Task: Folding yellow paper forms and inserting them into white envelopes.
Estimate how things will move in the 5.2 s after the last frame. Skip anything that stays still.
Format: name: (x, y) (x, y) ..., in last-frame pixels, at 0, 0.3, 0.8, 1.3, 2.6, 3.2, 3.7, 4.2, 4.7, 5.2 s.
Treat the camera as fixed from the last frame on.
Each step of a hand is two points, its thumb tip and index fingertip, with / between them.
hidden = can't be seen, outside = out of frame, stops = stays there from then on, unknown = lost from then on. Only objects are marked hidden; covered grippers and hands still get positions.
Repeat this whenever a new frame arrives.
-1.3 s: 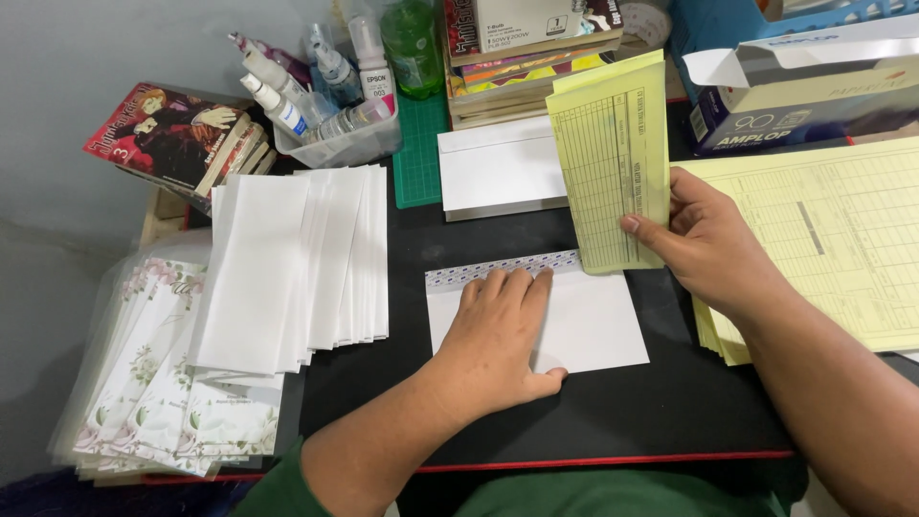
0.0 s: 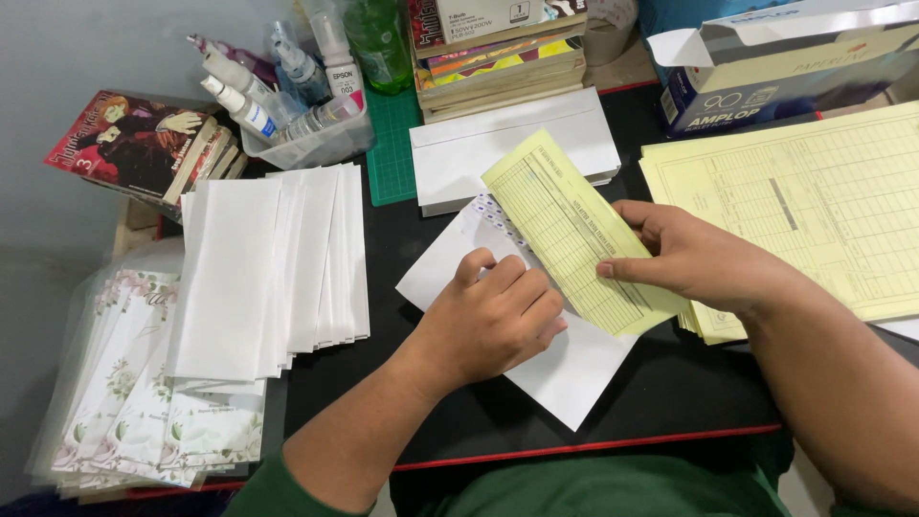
folded yellow paper form: (579, 237) (568, 229) (622, 156) (613, 215) (608, 231) (574, 237) (557, 243) (552, 209) hidden hidden
white envelope with patterned flap strip: (524, 316) (518, 306) (509, 197) (493, 235) (510, 251) (496, 253) (501, 251) (509, 257) (507, 249) (506, 238)
left hand: (560, 312)/(535, 308) (558, 298)/(538, 302) (444, 223)/(386, 198) (490, 249)/(503, 230) (498, 271)/(517, 255) (490, 251)/(508, 235) (484, 238)/(492, 209) (491, 244)/(501, 219) (488, 241)/(504, 225) (472, 231)/(477, 213)
right hand: (597, 269)/(579, 245) (596, 278)/(568, 265) (612, 238)/(598, 201) (616, 239)/(578, 240) (605, 234)/(610, 201) (574, 243)/(573, 197) (568, 252)/(553, 209) (559, 259)/(547, 223) (556, 262)/(534, 224) (583, 233)/(567, 238)

